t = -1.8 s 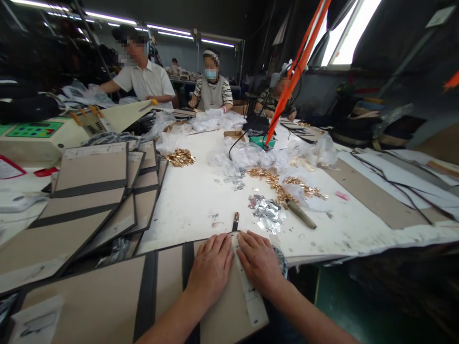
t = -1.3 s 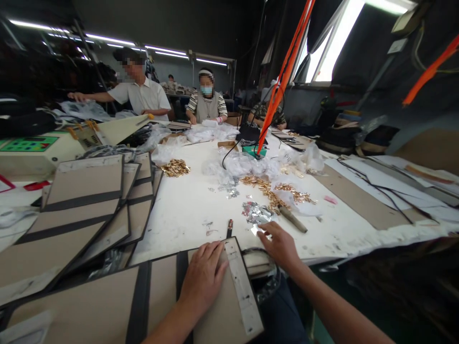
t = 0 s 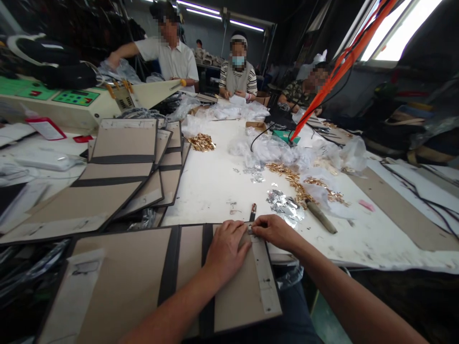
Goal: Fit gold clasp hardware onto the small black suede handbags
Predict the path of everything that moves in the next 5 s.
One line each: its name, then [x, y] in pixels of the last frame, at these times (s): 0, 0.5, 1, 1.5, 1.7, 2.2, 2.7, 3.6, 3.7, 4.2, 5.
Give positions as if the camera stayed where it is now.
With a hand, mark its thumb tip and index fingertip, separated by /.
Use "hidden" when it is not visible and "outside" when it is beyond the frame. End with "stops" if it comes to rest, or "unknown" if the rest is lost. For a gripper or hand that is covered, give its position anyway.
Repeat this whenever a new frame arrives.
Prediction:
black handbag panel with tan backing: [183, 279] [182, 276] [190, 241] [188, 271] [186, 277] [184, 276] [185, 275] [184, 269] [187, 267] [187, 271] [186, 277]
wooden-handled hand tool: [321, 217] [321, 217] [321, 217] [321, 217] [321, 217] [321, 217] [321, 217] [319, 211] [319, 210] [281, 214] [259, 216]
small silver backing plate: hidden hidden hidden [272, 182] [268, 229] [261, 253] [260, 255] [259, 261] stops
left hand: [249, 243]/[250, 227] [248, 232]/[252, 229] [245, 229]/[249, 230] [249, 234]/[252, 230] [255, 239]/[253, 231] [257, 245]/[252, 232] [258, 246]/[252, 232] [253, 255]/[251, 229] [253, 257]/[251, 229] [256, 260]/[252, 229] [256, 261]/[251, 231]
right hand: [254, 229]/[254, 233] [255, 229]/[254, 231] [278, 195]/[275, 194] [274, 185]/[273, 188] [270, 225]/[267, 221] [263, 258]/[259, 251] [262, 262]/[258, 255] [312, 214]/[317, 206] [313, 211]/[318, 206] [292, 194]/[287, 204] [254, 206]/[260, 220]

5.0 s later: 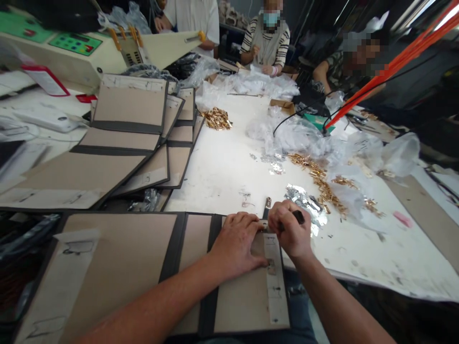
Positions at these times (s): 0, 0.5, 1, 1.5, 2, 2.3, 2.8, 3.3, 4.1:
black handbag panel with tan backing: [186, 269] [184, 271] [185, 267] [187, 271] [187, 271] [187, 279] [188, 262] [190, 259] [190, 253]
wooden-handled hand tool: [287, 221] [280, 224] [290, 220] [286, 258] [284, 258] [284, 259] [286, 257] [297, 256] [305, 257]
left hand: [267, 264]/[265, 229] [267, 264]/[264, 230] [269, 265]/[265, 228] [268, 263]/[265, 229] [269, 266]/[267, 235] [271, 287]/[272, 258] [255, 329]/[277, 282] [255, 331]/[279, 275] [260, 332]/[276, 272]
right hand: [280, 206]/[283, 224] [272, 213]/[277, 232] [284, 209]/[288, 228] [279, 265]/[274, 264] [278, 265]/[275, 264] [278, 266]/[274, 265] [278, 267]/[277, 267] [285, 261]/[285, 262] [321, 242]/[315, 260]

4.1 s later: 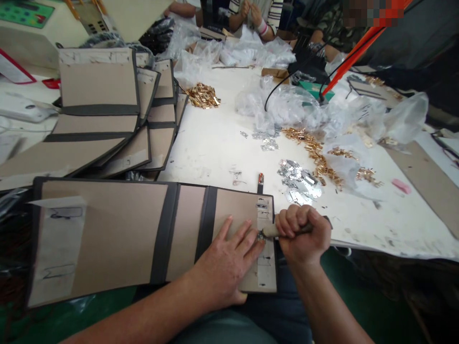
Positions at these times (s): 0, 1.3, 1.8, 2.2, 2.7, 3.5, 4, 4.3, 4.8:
black handbag panel with tan backing: [179, 233] [176, 243] hidden hidden hidden [239, 257] [234, 245] stops
wooden-handled hand tool: [290, 227] [316, 254] hidden hidden hidden [287, 212] [248, 193] [233, 183] [231, 183]
left hand: [251, 296]/[266, 244] [251, 305]/[264, 263] unknown
right hand: [305, 210]/[299, 229] [308, 241]/[308, 266] unknown

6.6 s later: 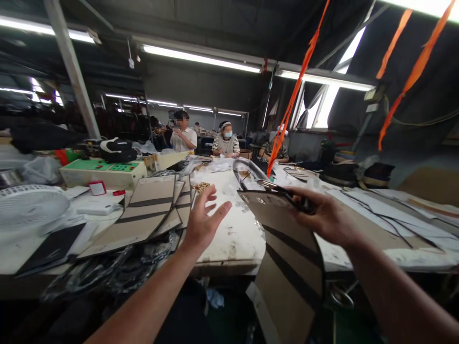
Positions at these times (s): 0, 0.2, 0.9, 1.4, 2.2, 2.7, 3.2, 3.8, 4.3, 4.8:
black handbag panel with tan backing: [290, 263] [299, 261] [272, 268] [271, 263] [267, 256] [272, 259] [283, 276] [282, 271] [280, 271] [276, 268]
wooden-handled hand tool: [303, 204] [309, 190] [246, 227] [253, 222] [229, 226] [245, 236] [247, 246] [257, 256] [258, 251] [271, 229]
left hand: [230, 202]/[220, 187] [226, 210]/[226, 189] [232, 265]/[236, 266] [234, 262]/[236, 267] [234, 260]/[236, 264] [235, 262]/[238, 264] [215, 267]/[201, 262] [234, 256]/[236, 241] stops
right hand: [288, 213]/[280, 192] [292, 209]/[277, 187] [243, 238]/[237, 231] [248, 214]/[252, 224] [218, 226]/[226, 238] [236, 231]/[242, 245] [241, 245]/[243, 248] [246, 253]/[243, 250] [245, 248]/[244, 247] [268, 232]/[268, 234]

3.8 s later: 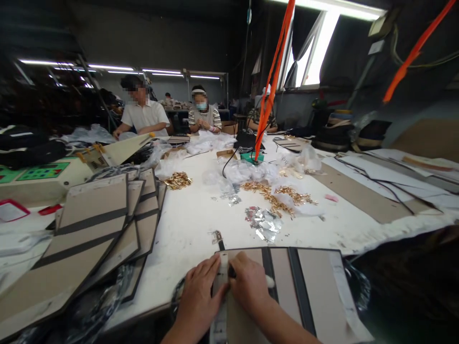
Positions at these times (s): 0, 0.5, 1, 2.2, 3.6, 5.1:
black handbag panel with tan backing: [285, 296] [290, 297] [297, 299] [309, 311] [302, 312] [314, 323]
wooden-handled hand tool: [251, 276] [251, 272] [265, 231] [232, 252] [236, 254] [207, 249]
small silver backing plate: hidden hidden [258, 233] [221, 259] [225, 264] hidden
left hand: [220, 283]/[221, 260] [221, 284]/[223, 260] [222, 286]/[221, 259] [226, 289]/[221, 260] [221, 270]/[221, 259] [221, 265]/[220, 257]
right hand: [237, 276]/[232, 272] [234, 269]/[233, 268] [262, 235]/[262, 236] [225, 260]/[227, 264] [243, 226]/[248, 243] [204, 238]/[213, 254]

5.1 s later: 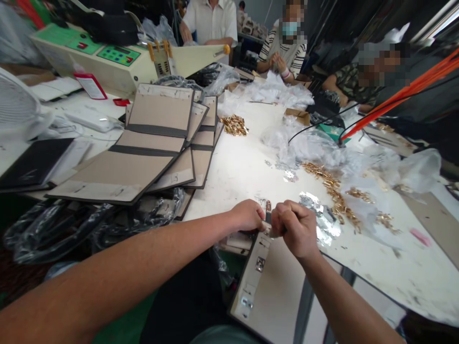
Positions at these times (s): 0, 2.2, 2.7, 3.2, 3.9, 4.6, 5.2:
black handbag panel with tan backing: [312, 311] hidden hidden outside stops
black handbag panel with tan backing: [147, 142] [145, 141] [141, 138] [185, 118] [258, 328] [209, 274] [207, 267]
wooden-handled hand tool: [280, 219] hidden hidden [337, 270] outside [327, 330] [299, 260]
left hand: [265, 231]/[265, 222] [130, 116]/[119, 119] [137, 99]/[129, 103] [224, 7]/[215, 28] outside/[241, 245] [272, 244]/[276, 221] [280, 258]/[288, 239]

